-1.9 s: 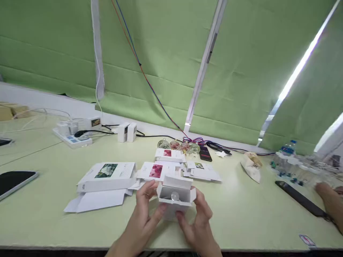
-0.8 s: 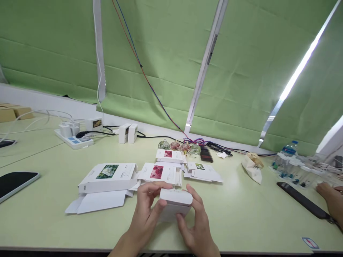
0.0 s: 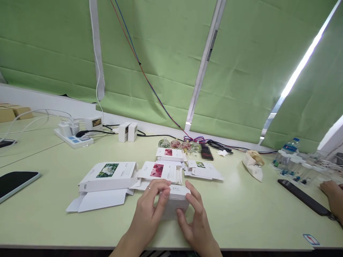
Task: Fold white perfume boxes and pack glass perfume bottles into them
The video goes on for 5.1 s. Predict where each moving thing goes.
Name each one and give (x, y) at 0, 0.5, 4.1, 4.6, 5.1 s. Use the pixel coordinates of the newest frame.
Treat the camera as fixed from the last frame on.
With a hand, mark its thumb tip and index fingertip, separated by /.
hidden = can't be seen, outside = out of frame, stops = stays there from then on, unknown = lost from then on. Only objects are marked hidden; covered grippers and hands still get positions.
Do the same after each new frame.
white perfume box: (175, 201) (176, 199) (139, 134) stops
white box with green floral print: (108, 176) (108, 176) (108, 176) (108, 176) (116, 171)
left hand: (166, 190)/(170, 193) (165, 188)/(168, 192) (143, 128)/(140, 126) unknown

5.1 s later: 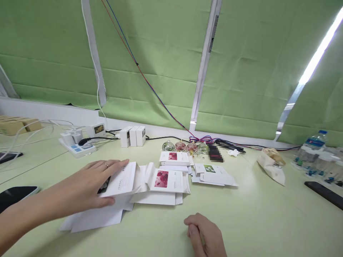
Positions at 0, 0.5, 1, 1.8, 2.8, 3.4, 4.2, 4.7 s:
white box with green floral print: (115, 181) (113, 195) outside (155, 242) (156, 245) (157, 247) (155, 248) (155, 245)
flat box with pink floral print: (163, 180) (179, 186) (177, 180) stops
left hand: (112, 201)/(129, 165) (106, 208)/(124, 170) outside/(166, 236) outside/(150, 216) outside/(152, 226) outside/(151, 228) outside/(152, 230) outside/(153, 229)
right hand: (193, 224)/(185, 224) (188, 220)/(179, 210) (185, 221)/(176, 201) outside/(179, 216) outside/(182, 208) outside/(179, 211) (183, 242)/(186, 230) outside/(179, 210)

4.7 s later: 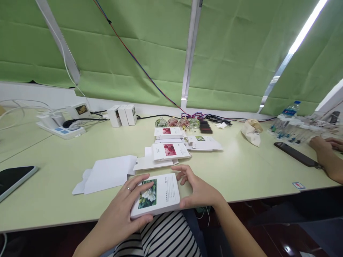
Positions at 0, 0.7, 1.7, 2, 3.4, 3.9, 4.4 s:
white box with green floral print: (156, 194) (214, 174) (211, 174) (211, 174) (211, 170) (195, 177) (199, 179)
white cardboard insert: (108, 173) (108, 173) (130, 208) (157, 201) (147, 201) (147, 201) (134, 203)
left hand: (149, 210)/(152, 186) (148, 212)/(149, 180) (118, 230)/(130, 186) (160, 228)/(158, 181) (135, 224)/(139, 184) (136, 229)/(137, 182) (188, 172)/(198, 168)
right hand: (175, 211)/(173, 171) (227, 187)/(219, 166) (159, 220)/(157, 186) (162, 227)/(161, 179) (213, 178)/(214, 157) (191, 201)/(188, 181) (191, 202)/(183, 179)

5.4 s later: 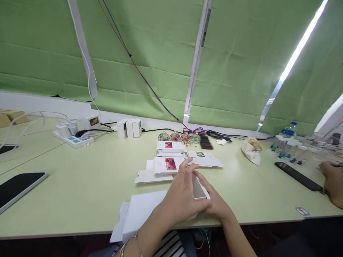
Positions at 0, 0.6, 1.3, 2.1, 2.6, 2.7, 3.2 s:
white box with green floral print: (199, 191) (193, 193) (192, 192) (188, 197) stops
white cardboard insert: (141, 212) (145, 215) (151, 180) (197, 177) (193, 180) (192, 180) (188, 184)
left hand: (208, 204)/(200, 170) (123, 240)/(141, 195) (137, 194)/(143, 157) (199, 168)/(206, 165) (205, 178)/(206, 169) (206, 180)/(205, 169) (224, 179)/(206, 171)
right hand: (195, 211)/(190, 173) (192, 208)/(192, 173) (193, 206)/(195, 169) (190, 205)/(195, 167) stops

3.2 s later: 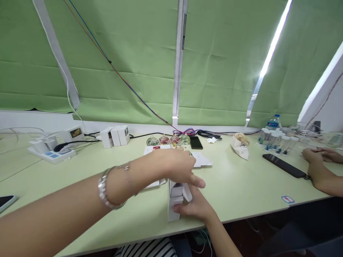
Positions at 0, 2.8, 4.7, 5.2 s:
white box with green floral print: (176, 203) (202, 181) stops
white cardboard insert: (176, 188) (200, 172) stops

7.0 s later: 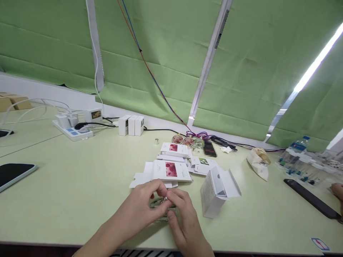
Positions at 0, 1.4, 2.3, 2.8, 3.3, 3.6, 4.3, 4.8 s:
right hand: (172, 213)/(166, 196) (174, 211)/(164, 194) (167, 218)/(164, 198) (168, 217)/(163, 199) (169, 216)/(168, 191) (167, 217)/(170, 193) stops

